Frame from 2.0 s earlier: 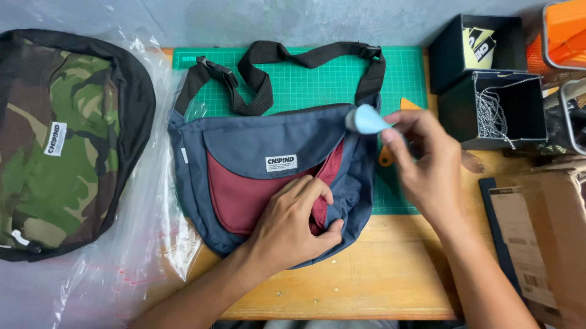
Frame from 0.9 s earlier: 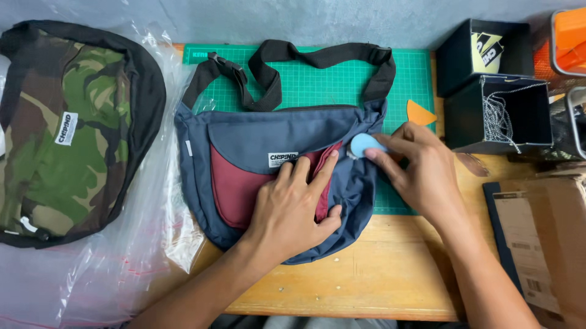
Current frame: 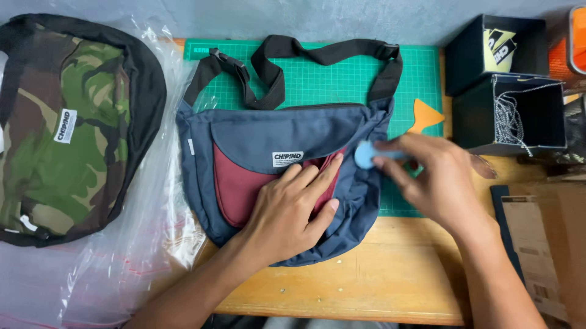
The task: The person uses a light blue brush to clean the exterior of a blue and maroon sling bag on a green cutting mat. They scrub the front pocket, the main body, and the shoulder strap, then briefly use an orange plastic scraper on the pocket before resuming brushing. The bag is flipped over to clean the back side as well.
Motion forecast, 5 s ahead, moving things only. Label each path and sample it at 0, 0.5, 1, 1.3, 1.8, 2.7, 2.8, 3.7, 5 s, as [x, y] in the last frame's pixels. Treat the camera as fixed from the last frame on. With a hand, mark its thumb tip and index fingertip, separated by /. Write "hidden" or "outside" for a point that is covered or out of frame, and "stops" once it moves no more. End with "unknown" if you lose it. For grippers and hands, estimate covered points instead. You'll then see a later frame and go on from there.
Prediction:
light blue brush: [377, 154] [371, 172] [332, 213] [332, 213] [342, 237] [363, 237] [350, 237] [366, 212] [386, 186]
blue and maroon sling bag: [280, 179] [284, 180] [284, 178] [284, 178] [284, 178] [288, 160] [288, 160] [292, 159] [286, 162]
left hand: [336, 201]/[341, 154] [330, 197]/[343, 155] [312, 192]/[340, 155] [316, 191]/[342, 157] [322, 213]/[303, 207] [324, 202]/[313, 194] [316, 192]/[309, 191] [332, 185]/[320, 179] [319, 233]/[345, 190]
right hand: [375, 160]/[379, 154] [373, 179]/[376, 172] [334, 220]/[332, 209] [335, 217]/[331, 209] [330, 269]/[330, 228] [356, 221]/[350, 214] [344, 220]/[337, 212] [384, 220]/[360, 199] [400, 185]/[385, 181]

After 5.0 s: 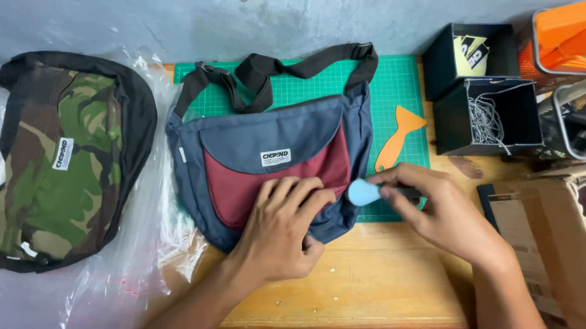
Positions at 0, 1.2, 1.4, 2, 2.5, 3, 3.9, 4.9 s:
light blue brush: [371, 192] [374, 148] [341, 229] [351, 220] [371, 192] [335, 223] [331, 225] [327, 217]
blue and maroon sling bag: [272, 175] [277, 186] stops
left hand: [309, 243]/[331, 199] [319, 218]/[323, 195] [313, 219]/[321, 181] [322, 233]/[322, 177] [331, 241]/[323, 176] [333, 245]/[325, 176] [301, 207]/[320, 180] [280, 201]/[308, 160]
right hand: [384, 191]/[370, 188] [387, 150]/[382, 149] [348, 224]/[351, 234] [368, 219]/[368, 228] [384, 187]/[375, 188] [354, 217]/[334, 218] [343, 221]/[330, 224] [338, 219]/[318, 208]

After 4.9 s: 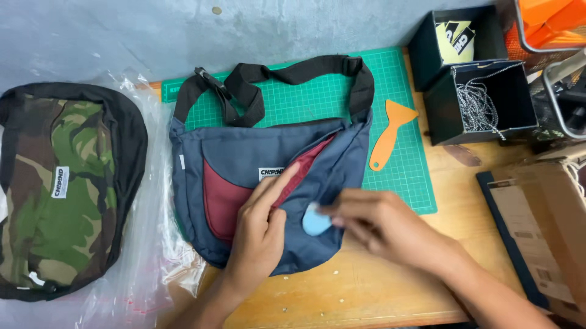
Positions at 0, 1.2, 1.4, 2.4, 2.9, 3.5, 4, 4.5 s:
light blue brush: [321, 219] [336, 214] [397, 140] [354, 176] [348, 171] [357, 174] [316, 234] [341, 211]
left hand: [273, 208]/[297, 165] [291, 223]/[310, 170] [283, 217]/[307, 174] [267, 210]/[282, 168] [262, 207]/[268, 169] [259, 205]/[261, 164] [295, 207]/[294, 155] [292, 204]/[291, 160]
right hand: [333, 221]/[312, 211] [353, 214]/[352, 219] [409, 146]/[405, 142] [363, 180]/[361, 172] [366, 175]/[359, 162] [357, 185]/[358, 168] [328, 233]/[324, 236] [350, 215]/[347, 209]

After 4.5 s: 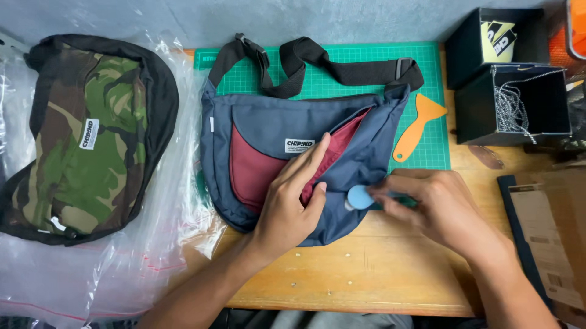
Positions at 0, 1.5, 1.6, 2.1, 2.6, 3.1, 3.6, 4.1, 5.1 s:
light blue brush: [365, 196] [418, 131] [416, 131] [417, 145] [453, 135] [381, 192] [383, 207] [409, 171] [323, 224]
blue and maroon sling bag: [298, 165] [319, 151] [319, 151] [336, 154] [362, 148] [354, 147] [352, 147] [355, 151] [357, 144]
left hand: [319, 183]/[327, 138] [337, 201]/[333, 191] [335, 196]/[331, 196] [341, 172]/[337, 169] [373, 178]/[397, 155] [353, 170]/[386, 151] [346, 170]/[383, 150] [388, 201]/[394, 134] [333, 163]/[331, 159]
right hand: [375, 201]/[371, 196] [421, 139]/[421, 124] [417, 140]/[419, 129] [403, 156]/[417, 114] [446, 154]/[479, 117] [391, 205]/[385, 199] [398, 216]/[392, 209] [418, 183]/[413, 174] [345, 238]/[340, 242]

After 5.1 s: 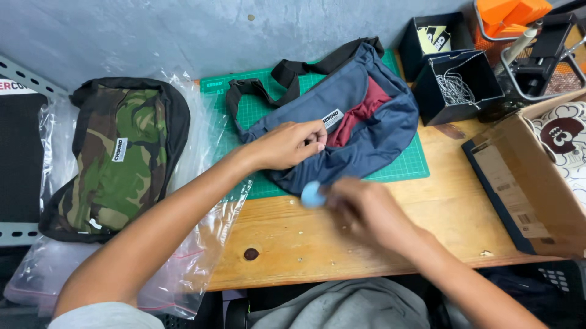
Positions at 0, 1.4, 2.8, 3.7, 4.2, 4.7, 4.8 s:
light blue brush: [318, 195] [402, 135] [347, 163] [299, 196] [354, 155] [383, 132] [344, 161]
blue and maroon sling bag: [337, 129] [315, 126] [310, 125] stops
left hand: [320, 147]/[318, 145] [356, 181]/[338, 170] [327, 145]/[323, 149] [330, 138]/[329, 142] stops
right hand: [338, 205]/[333, 207] [405, 146]/[402, 122] [358, 178]/[348, 167] [322, 204]/[321, 204] [374, 165]/[371, 158] [399, 144]/[400, 140] [362, 168]/[365, 167]

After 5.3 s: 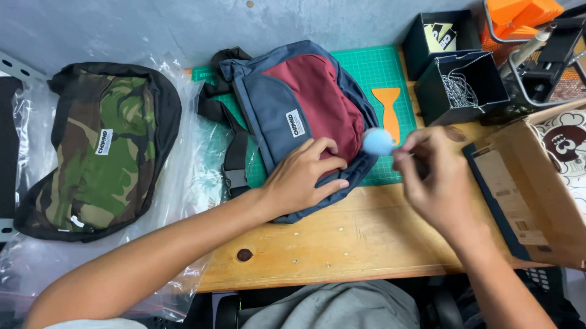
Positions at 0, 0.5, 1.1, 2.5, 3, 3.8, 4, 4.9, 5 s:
light blue brush: [384, 144] [365, 172] [387, 146] [309, 126] [262, 172] [305, 147] [305, 169] [266, 72] [268, 89]
blue and maroon sling bag: [307, 123] [308, 132] [309, 138] [301, 125] [302, 123] [304, 125] stops
left hand: [347, 184]/[345, 169] [306, 240]/[311, 220] [329, 287]/[307, 231] [316, 232]/[291, 202] [312, 227]/[291, 203] [311, 227]/[290, 205] [312, 226]/[290, 205] [317, 229]/[293, 209] [318, 231]/[293, 209]
right hand: [397, 153]/[407, 151] [381, 180]/[380, 170] [404, 156]/[412, 147] [327, 123]/[316, 123] [274, 163]/[265, 168] [317, 135]/[307, 137] [318, 159]/[306, 168] [276, 65]/[266, 63] [284, 84]/[274, 88]

